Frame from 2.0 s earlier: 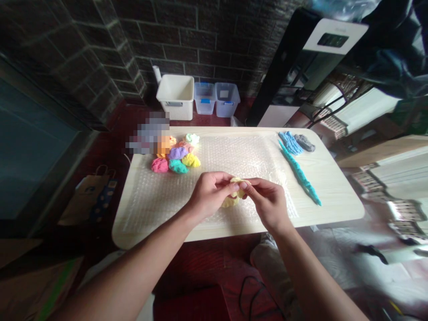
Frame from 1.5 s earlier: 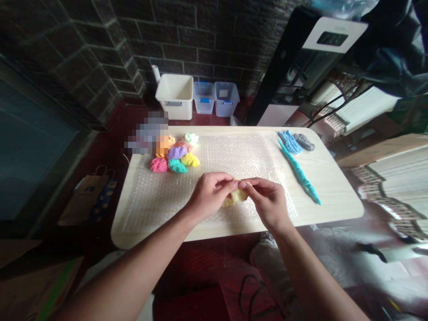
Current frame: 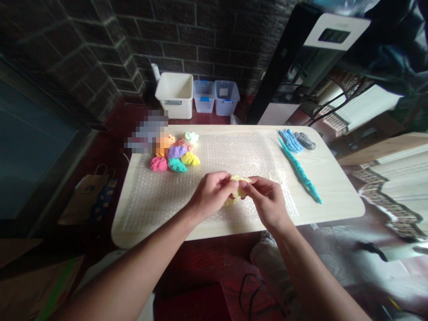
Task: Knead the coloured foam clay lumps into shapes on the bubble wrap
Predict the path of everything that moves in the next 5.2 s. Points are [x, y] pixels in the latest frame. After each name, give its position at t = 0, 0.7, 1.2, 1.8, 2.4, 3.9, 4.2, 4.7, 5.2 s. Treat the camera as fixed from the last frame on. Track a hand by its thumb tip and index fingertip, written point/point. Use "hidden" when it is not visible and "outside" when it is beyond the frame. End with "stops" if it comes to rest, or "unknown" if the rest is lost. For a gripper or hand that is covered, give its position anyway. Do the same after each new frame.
small pale yellow clay piece: [239, 185] [240, 185] [238, 183] [238, 182] [238, 181] [242, 179] [246, 175] [243, 174] [244, 185]
left hand: [245, 182]/[240, 190] [243, 178]/[241, 185] [246, 184]/[240, 190] [241, 179]/[238, 186] [240, 180]/[238, 185] [249, 186]/[241, 188] [251, 194]/[244, 179] [243, 184]/[238, 175] [240, 183]/[242, 176]
right hand: [239, 184]/[238, 186] [243, 182]/[240, 185] [237, 187]/[237, 186] [243, 182]/[242, 182] [239, 185]/[237, 184] [242, 185]/[242, 186] [245, 182]/[245, 188] [239, 182]/[238, 188] [242, 181]/[240, 175]

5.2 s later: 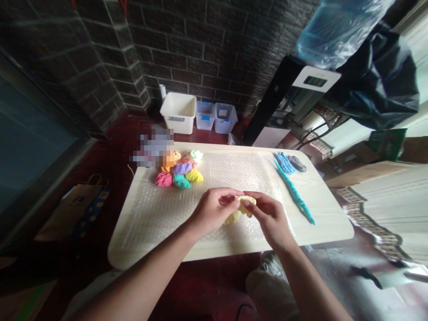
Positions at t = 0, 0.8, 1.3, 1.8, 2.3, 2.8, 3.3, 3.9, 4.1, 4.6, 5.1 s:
small pale yellow clay piece: [246, 204] [241, 208] [239, 213] [221, 193] [202, 209] [215, 244] [196, 258] [205, 260] [231, 285] outside [247, 306]
left hand: [243, 202]/[244, 196] [243, 203]/[241, 208] [239, 207]/[237, 211] [219, 184]/[216, 190] [201, 201]/[199, 211] [216, 239]/[211, 242] [199, 264]/[196, 254] [206, 265]/[201, 258] [235, 291]/[227, 280] outside/[256, 306] [256, 312]/[244, 297]
right hand: [245, 201]/[243, 195] [243, 206]/[243, 206] [257, 213]/[252, 209] [256, 215]/[243, 224] [265, 242]/[251, 247] [277, 280]/[262, 279] outside/[267, 320] [265, 317]/outside [274, 304]/[259, 279] outside/[257, 315] outside/[246, 295]

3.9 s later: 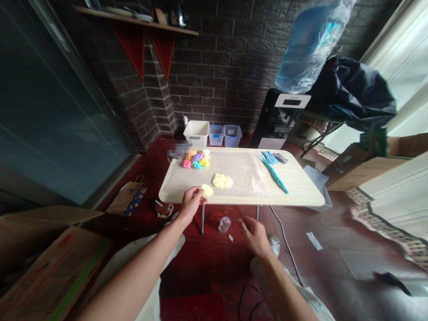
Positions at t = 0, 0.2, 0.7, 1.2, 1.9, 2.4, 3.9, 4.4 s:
small pale yellow clay piece: [207, 190] [219, 200] [230, 216] [226, 206] [230, 196] [233, 188] [227, 178] [229, 177]
left hand: [207, 189]/[205, 192] [220, 198]/[218, 202] [233, 211]/[232, 212] [230, 208]/[227, 210] [217, 184]/[221, 189] [233, 184]/[229, 185] [229, 177]/[228, 180] [232, 176]/[232, 179]
right hand: [238, 218]/[241, 231] [241, 210]/[238, 209] [232, 211]/[230, 210] [227, 204]/[226, 202] [232, 199]/[231, 197] [238, 190]/[238, 181] [228, 178]/[230, 178] [231, 178]/[231, 179]

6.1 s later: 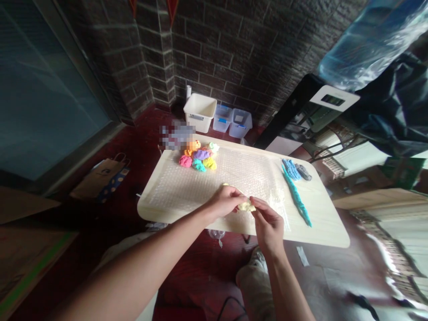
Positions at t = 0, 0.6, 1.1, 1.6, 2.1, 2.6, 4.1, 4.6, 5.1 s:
small pale yellow clay piece: [247, 206] [253, 199] [251, 199] [249, 198] [248, 199] [247, 200] [251, 204] [254, 213] [251, 204]
left hand: [248, 197]/[246, 202] [250, 205]/[247, 207] [251, 206]/[247, 210] [247, 206]/[244, 207] [248, 201]/[244, 202] [244, 201]/[249, 192] [252, 205]/[248, 208] [254, 206]/[252, 209] [255, 198]/[252, 201]
right hand: [252, 208]/[254, 201] [253, 204]/[251, 204] [253, 204]/[252, 202] [250, 205]/[248, 206] [250, 204]/[249, 207] [263, 203]/[255, 200] [256, 205]/[254, 205] [265, 217]/[258, 216] [258, 201]/[256, 204]

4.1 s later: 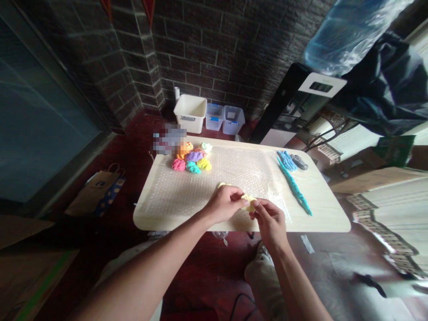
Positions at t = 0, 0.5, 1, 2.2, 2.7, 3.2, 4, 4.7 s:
small pale yellow clay piece: [249, 202] [252, 210] [249, 202] [228, 190] [236, 187] [236, 195] [236, 188] [241, 186]
left hand: [250, 203]/[246, 206] [252, 204]/[251, 206] [251, 195]/[249, 198] [231, 181]/[231, 185] [238, 183]/[236, 182] [237, 188]/[238, 189] [238, 189]/[236, 192] [237, 185]/[235, 189]
right hand: [254, 202]/[252, 202] [264, 213]/[257, 213] [255, 198]/[253, 201] [230, 187]/[232, 188] [239, 184]/[239, 184] [239, 186]/[239, 187] [236, 189]/[236, 186] [234, 194]/[236, 193]

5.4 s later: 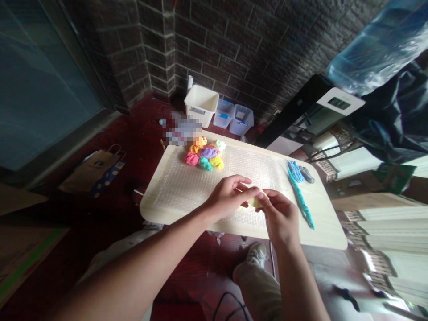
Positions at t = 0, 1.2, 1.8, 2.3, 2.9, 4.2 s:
small pale yellow clay piece: [255, 201] [253, 190] [239, 192] [241, 192] [244, 192] [254, 191]
large pale yellow clay slab: [244, 202] [244, 202] [244, 202] [244, 202] [246, 202] [269, 201]
left hand: [258, 189]/[254, 187] [240, 178]/[237, 175] [234, 185]/[234, 185] [236, 196]/[241, 198] [236, 195]/[239, 197] [259, 191]/[249, 192]
right hand: [256, 195]/[256, 194] [259, 191]/[257, 197] [242, 191]/[242, 199] [245, 195]/[244, 199] [240, 195]/[247, 190] [256, 191]/[252, 197]

